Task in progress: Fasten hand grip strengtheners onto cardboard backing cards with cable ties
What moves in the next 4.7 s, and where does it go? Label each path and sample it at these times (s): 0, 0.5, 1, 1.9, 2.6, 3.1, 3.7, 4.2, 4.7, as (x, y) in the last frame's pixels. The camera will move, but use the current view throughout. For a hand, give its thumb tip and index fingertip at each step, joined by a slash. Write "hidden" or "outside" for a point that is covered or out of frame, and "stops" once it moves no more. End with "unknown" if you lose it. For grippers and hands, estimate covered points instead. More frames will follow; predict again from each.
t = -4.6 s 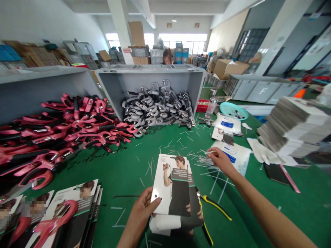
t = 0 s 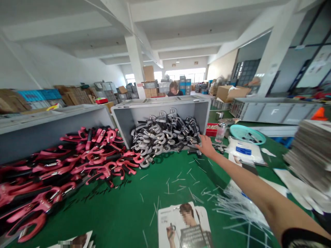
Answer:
printed backing card: (181, 231) (181, 231) (181, 231) outside outside outside outside outside outside
grey hand grip strengthener: hidden hidden (217, 184) outside outside outside outside outside outside
bunch of grey hand grips: (194, 143) (193, 139) (196, 170) stops
right hand: (197, 146)/(198, 137) (192, 144)/(191, 141) (211, 165)/(205, 161) outside outside outside outside outside/(186, 244) outside/(184, 247)

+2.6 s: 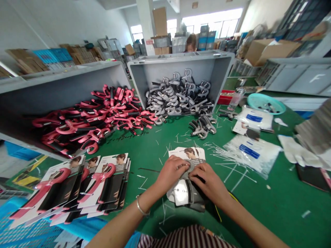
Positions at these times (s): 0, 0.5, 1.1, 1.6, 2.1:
printed backing card: (187, 187) (189, 188) (189, 188) (188, 182) (183, 175)
grey hand grip strengthener: (190, 180) (190, 179) (190, 178) (191, 170) (184, 171)
left hand: (189, 166)/(192, 167) (190, 167)/(191, 167) (190, 169)/(193, 168) (195, 170)/(194, 173) (193, 186)/(193, 190)
right hand: (191, 176)/(190, 178) (193, 173)/(193, 177) (191, 172)/(192, 177) (193, 167)/(189, 160) (190, 167)/(187, 161)

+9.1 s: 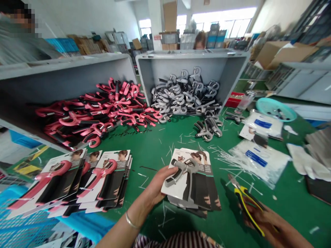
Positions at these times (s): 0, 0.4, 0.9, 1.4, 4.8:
yellow and black pliers: (245, 201) (224, 194) (206, 176) (203, 183) (237, 199)
right hand: (253, 207)/(238, 198) (240, 211)/(212, 192) (213, 178)/(204, 160) (209, 187)/(203, 182) (230, 173)/(230, 171)

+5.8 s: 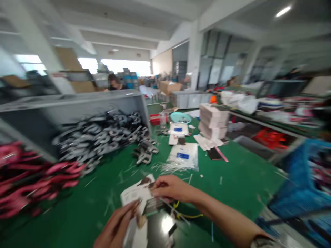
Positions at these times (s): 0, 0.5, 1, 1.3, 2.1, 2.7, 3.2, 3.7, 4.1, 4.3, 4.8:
printed backing card: (153, 222) (138, 241) (142, 240) (135, 239) (140, 229) (114, 222) (115, 231) (120, 229) (121, 236) (117, 232) (120, 232)
white cable tie: (175, 210) (157, 231) (163, 223) (137, 214) (137, 196) (137, 185) (112, 218) (107, 225) (111, 231) (110, 229) (115, 221)
left hand: (139, 203)/(140, 196) (130, 213)/(135, 209) (134, 227)/(137, 229) (112, 228)/(116, 231) (122, 241)/(127, 242) (96, 245)/(95, 245) outside/(97, 247) (111, 232)/(111, 228) outside (104, 247)/(107, 235) (116, 240)/(116, 241)
right hand: (153, 195)/(155, 196) (134, 213)/(140, 219) (132, 228)/(140, 224) (131, 212)/(128, 209) (131, 219)/(137, 223) (128, 203)/(132, 206) (111, 211)/(113, 213) (110, 223)/(112, 225) (113, 224)/(113, 225) (114, 223)/(116, 223) (120, 215)/(118, 220)

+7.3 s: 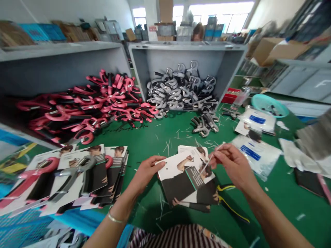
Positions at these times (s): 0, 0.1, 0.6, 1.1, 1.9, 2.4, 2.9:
printed backing card: (185, 175) (186, 172) (185, 177) (188, 171) (188, 178) (189, 186) (189, 172)
white cable tie: (211, 158) (211, 149) (187, 152) (179, 149) (177, 155) (180, 159) (176, 159)
left hand: (167, 165)/(168, 161) (167, 161)/(168, 158) (170, 160)/(173, 159) (167, 158)/(169, 159) (168, 171)/(174, 170) (172, 174)/(177, 171) (176, 162)/(171, 154)
right hand: (214, 153)/(215, 154) (208, 152)/(209, 150) (185, 159)/(182, 157) (176, 153)/(177, 154) (175, 156)/(176, 158) (179, 163)/(176, 164) (176, 161)/(176, 157)

